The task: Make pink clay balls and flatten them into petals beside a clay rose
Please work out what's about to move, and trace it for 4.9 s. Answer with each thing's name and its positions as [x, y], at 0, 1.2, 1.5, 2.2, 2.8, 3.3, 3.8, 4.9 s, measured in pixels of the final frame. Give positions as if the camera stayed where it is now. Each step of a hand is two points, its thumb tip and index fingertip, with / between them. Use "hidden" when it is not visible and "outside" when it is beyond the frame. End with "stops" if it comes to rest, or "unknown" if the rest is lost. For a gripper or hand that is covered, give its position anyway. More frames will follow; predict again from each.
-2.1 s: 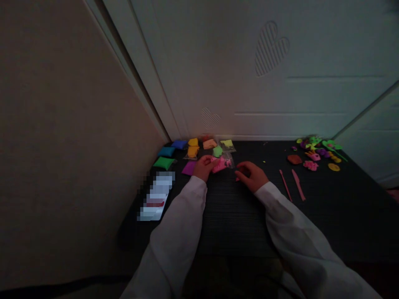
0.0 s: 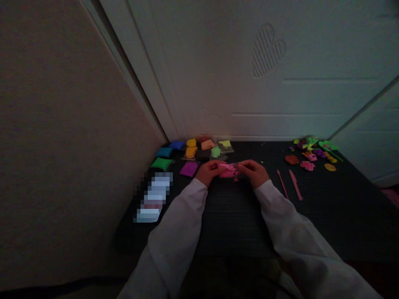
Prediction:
clear bag of pink clay: [228, 171] [211, 163] [212, 161] [212, 165] stops
small pink clay piece: [236, 180] [237, 180] [237, 172] [238, 169] [239, 170] [243, 166] [240, 168] [238, 167]
left hand: [222, 165]/[225, 163] [208, 159]/[207, 155] stops
right hand: [240, 163]/[237, 161] [236, 175]/[234, 174] [236, 171]/[233, 168] [239, 165]/[235, 163] [241, 162]/[237, 162] [242, 164]/[239, 164] [240, 165]/[237, 165] [238, 166]/[236, 164]

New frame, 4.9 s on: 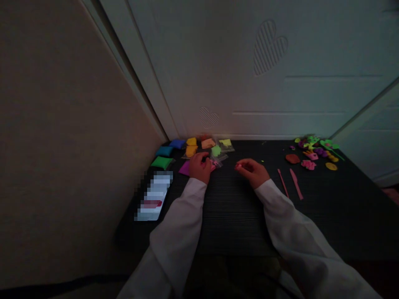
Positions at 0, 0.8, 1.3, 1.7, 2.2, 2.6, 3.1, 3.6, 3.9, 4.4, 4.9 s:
small pink clay piece: [239, 166] [241, 170] [239, 169] [235, 185] hidden hidden hidden hidden [230, 192] [230, 192] [237, 183]
left hand: [209, 157]/[207, 153] [210, 157]/[207, 154] [213, 159]/[210, 155] [217, 163]/[214, 159] stops
right hand: [239, 165]/[236, 163] [241, 165]/[237, 166] [237, 169]/[235, 169] [235, 186]/[235, 182] [237, 200]/[232, 190] [237, 200]/[232, 188] [236, 204]/[230, 190] [235, 208]/[227, 195] [235, 201]/[232, 185] [232, 187]/[234, 184] [237, 186]/[240, 183]

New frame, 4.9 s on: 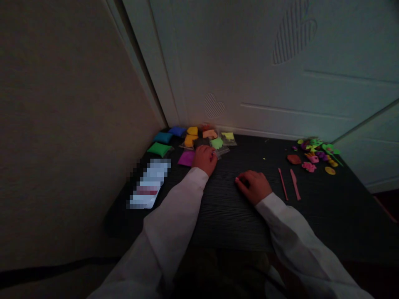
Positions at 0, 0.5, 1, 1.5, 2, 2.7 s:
right hand: [236, 181]/[239, 178] [240, 182]/[240, 176] [239, 180]/[240, 176] [239, 186]/[239, 173] [236, 190]/[236, 174] [237, 190]/[238, 174]

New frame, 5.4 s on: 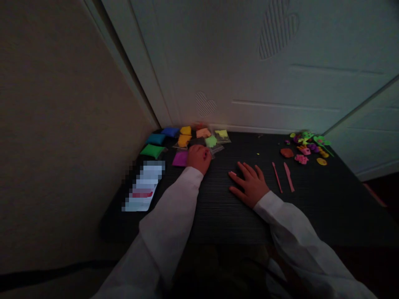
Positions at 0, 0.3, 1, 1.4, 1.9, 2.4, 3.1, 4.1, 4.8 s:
right hand: [233, 187]/[232, 172] [233, 187]/[232, 171] [239, 172]/[241, 167] [234, 179]/[236, 173] [235, 178]/[236, 172] [234, 177]/[237, 171] [232, 183]/[234, 167] [227, 189]/[228, 171] [228, 188]/[230, 169]

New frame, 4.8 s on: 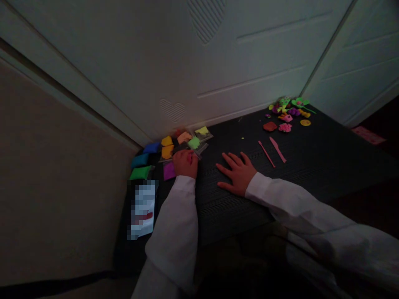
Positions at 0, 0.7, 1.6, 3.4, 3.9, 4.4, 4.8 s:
right hand: [222, 182]/[220, 163] [223, 178]/[224, 159] [221, 182]/[220, 163] [225, 178]/[225, 159] [223, 182]/[221, 164] [224, 176]/[224, 158] [231, 162]/[236, 156]

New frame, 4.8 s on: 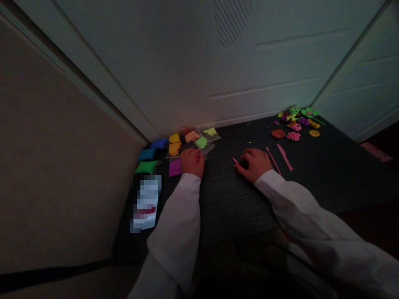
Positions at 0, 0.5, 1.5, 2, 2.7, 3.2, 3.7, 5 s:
small pink clay piece: [236, 161] [233, 164] [233, 164] [232, 163] [242, 157] [235, 160] [227, 170] hidden
right hand: [237, 165]/[242, 159] [235, 167]/[238, 162] [230, 173]/[230, 159] [229, 176]/[230, 159] [237, 163]/[243, 155] [237, 163]/[240, 159] [231, 174]/[232, 169] [228, 181]/[225, 168]

